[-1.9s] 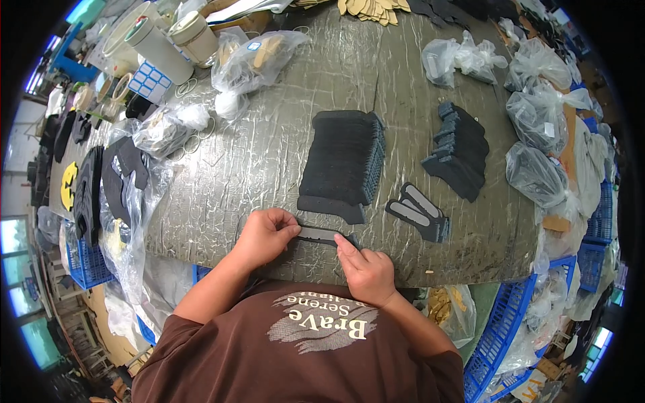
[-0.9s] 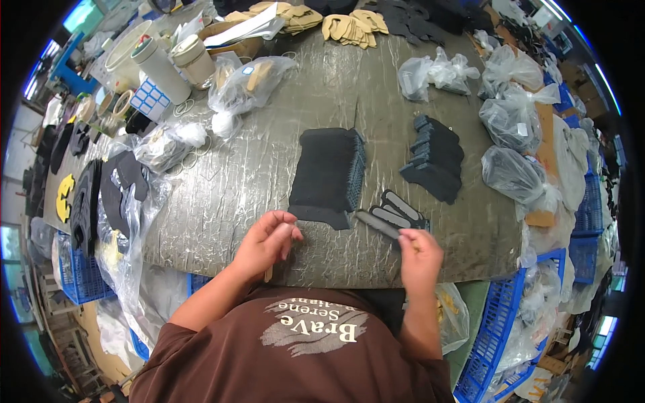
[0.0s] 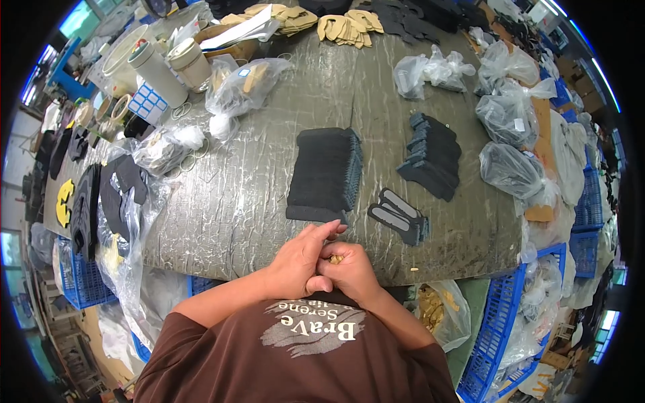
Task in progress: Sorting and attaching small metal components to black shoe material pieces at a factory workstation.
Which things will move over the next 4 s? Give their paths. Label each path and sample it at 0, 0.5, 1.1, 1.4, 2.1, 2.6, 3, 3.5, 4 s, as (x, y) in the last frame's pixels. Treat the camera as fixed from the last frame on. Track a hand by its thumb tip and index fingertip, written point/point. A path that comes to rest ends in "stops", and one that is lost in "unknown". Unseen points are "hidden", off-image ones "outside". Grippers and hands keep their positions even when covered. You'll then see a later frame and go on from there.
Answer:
small stack of black pieces: (317, 206) (317, 206) (322, 237) (319, 223) stops
grey strip: hidden (321, 269) (340, 216) (304, 247) (308, 251) (307, 250) (311, 251) (382, 223) (387, 226)
black shoe material piece: hidden hidden hidden (329, 262) (314, 257) (312, 256) (316, 257) (387, 228) (394, 235)
wad of yellow backing paper: (336, 259) (339, 278) (463, 279) hidden hidden hidden hidden hidden hidden
left hand: (334, 298)/(334, 221) (322, 248)/(327, 237) (317, 207)/(315, 210) (280, 236)/(279, 236) (286, 246)/(283, 247) (285, 245)/(283, 246) (287, 245)/(282, 244) (307, 243)/(317, 224) (338, 299)/(339, 220)
right hand: (315, 263)/(311, 262) (328, 249)/(324, 249) (480, 273)/(479, 271) (476, 302)/(476, 303) (329, 283)/(328, 269) (329, 278)/(329, 272) (333, 276)/(333, 266) (388, 241)/(394, 231) (320, 264)/(319, 261)

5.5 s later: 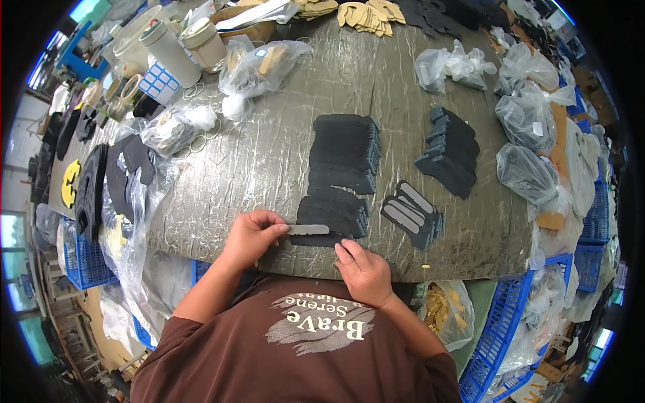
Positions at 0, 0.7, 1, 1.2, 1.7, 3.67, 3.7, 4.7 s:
grey strip: (307, 230) (317, 238) (318, 237) (321, 238) (397, 221) stops
black shoe material piece: (317, 241) (322, 243) (322, 243) (325, 242) (403, 226) stops
left hand: (283, 227)/(283, 226) (295, 236)/(293, 236) (295, 235)/(293, 232) (295, 235)/(291, 235) (316, 240)/(331, 211) (298, 231)/(297, 230) (299, 231)/(297, 230) (299, 227)/(297, 225)
right hand: (339, 266)/(338, 249) (341, 264)/(339, 256) (341, 263)/(339, 256) (344, 260)/(345, 251) (391, 245)/(394, 238) (344, 255)/(342, 248) (344, 255)/(341, 248) (348, 251)/(349, 243)

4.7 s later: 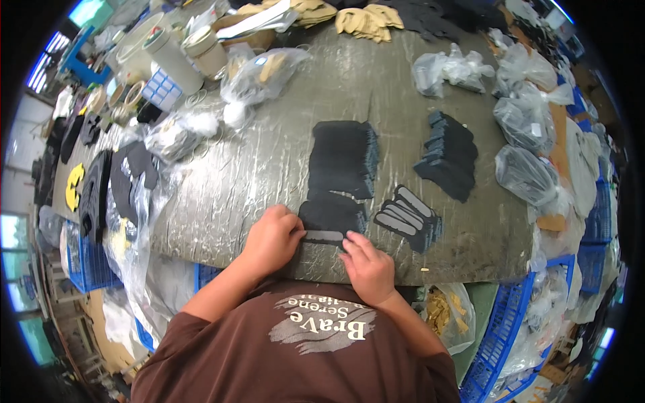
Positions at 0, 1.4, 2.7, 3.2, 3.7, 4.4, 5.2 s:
stack of black pieces with grey strips: (411, 216) (407, 224) (439, 162) (436, 186) (439, 192) stops
labelled clear bag of tan strips: (260, 75) (260, 75) (260, 75) (256, 80) (270, 109) (274, 108) (260, 111)
left hand: (297, 233)/(295, 231) (383, 226)/(398, 203) (363, 213)/(369, 180) (252, 119)/(246, 102) (267, 165)/(274, 142) (280, 160)/(276, 139) (216, 178)/(204, 158)
right hand: (346, 255)/(346, 248) (393, 229)/(431, 203) (450, 179)/(455, 168) (446, 205)/(463, 187) (450, 204)/(462, 195) (452, 207)/(464, 201) (447, 202)/(459, 199)

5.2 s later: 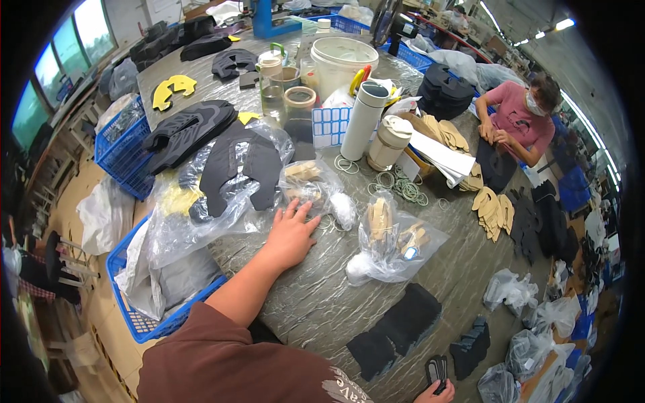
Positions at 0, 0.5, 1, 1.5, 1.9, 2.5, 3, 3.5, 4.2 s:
clear plastic bag of strips: (312, 188) (312, 188) (315, 191) (314, 192) (318, 191) (321, 182) (406, 337) (356, 299) (329, 318)
left hand: (311, 243)/(316, 219) (308, 231)/(309, 213) (290, 176)/(289, 176) (282, 171)/(286, 172) (293, 181)/(295, 181) (281, 155)/(296, 160) (377, 310)/(390, 289) (373, 294)/(388, 277) (342, 301)/(361, 291)
right hand: (439, 381)/(446, 382) (439, 381)/(447, 381) (438, 381)/(447, 382) (437, 385)/(445, 385) (438, 383)/(446, 383) (440, 384)/(451, 383) (433, 347)/(442, 331) (383, 305)/(395, 300) (352, 318)/(357, 315)

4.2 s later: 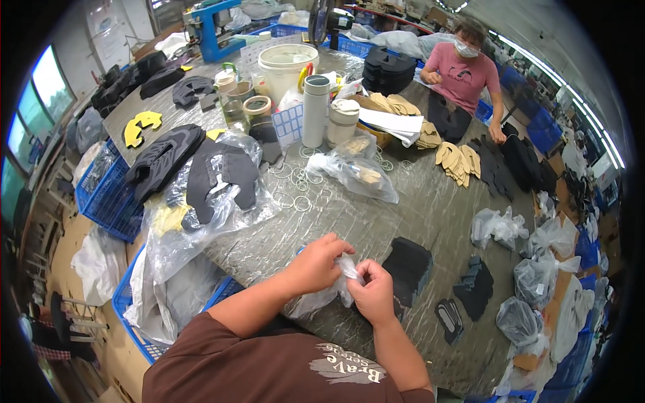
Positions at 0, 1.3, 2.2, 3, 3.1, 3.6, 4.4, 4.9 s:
grey strip: hidden hidden hidden hidden (354, 267) (375, 304) (369, 321) (367, 326)
clear plastic bag of strips: (328, 282) (358, 216) (363, 185) stops
left hand: (335, 266)/(349, 252) (284, 199)/(291, 198) (276, 156)/(268, 154) (303, 207)/(312, 200) (323, 254)/(338, 248) (362, 293)/(365, 287) (352, 316)/(359, 313) (350, 320)/(356, 319)
right hand: (349, 280)/(353, 276) (398, 213)/(404, 214) (362, 219)/(363, 194) (354, 262)/(349, 257) (355, 265)/(346, 261) (373, 297)/(374, 293) (356, 322)/(352, 321) (357, 325)/(353, 326)

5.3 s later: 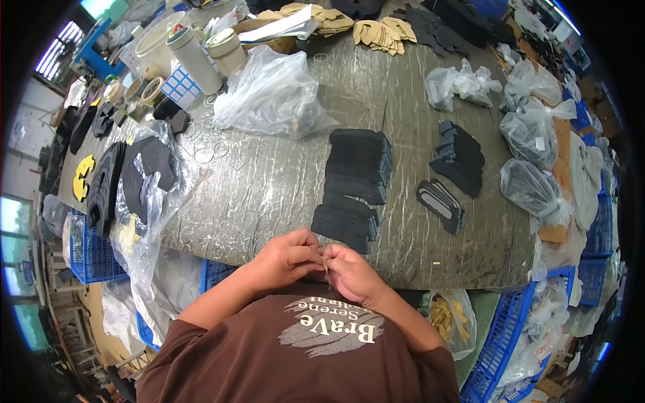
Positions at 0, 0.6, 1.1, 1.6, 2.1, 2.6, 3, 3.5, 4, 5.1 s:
grey strip: (321, 240) (322, 228) (331, 243) (330, 244) (331, 242) (430, 210) stops
black shoe material piece: hidden (331, 245) (337, 248) (335, 249) (334, 246) (434, 214) stops
left hand: (315, 269)/(321, 260) (296, 228)/(295, 226) (311, 237)/(312, 236) (311, 239)/(310, 236) (310, 237)/(309, 232) (308, 214)/(317, 210) (356, 280)/(353, 205) (354, 295)/(350, 208) (341, 251)/(358, 210) (315, 222)/(311, 220)
right hand: (325, 258)/(322, 258) (355, 269)/(350, 257) (352, 271)/(351, 260) (352, 272)/(350, 262) (340, 272)/(341, 249) (436, 220)/(441, 215) (335, 251)/(332, 249) (337, 252)/(333, 252) (344, 243)/(341, 248) (353, 253)/(353, 243)

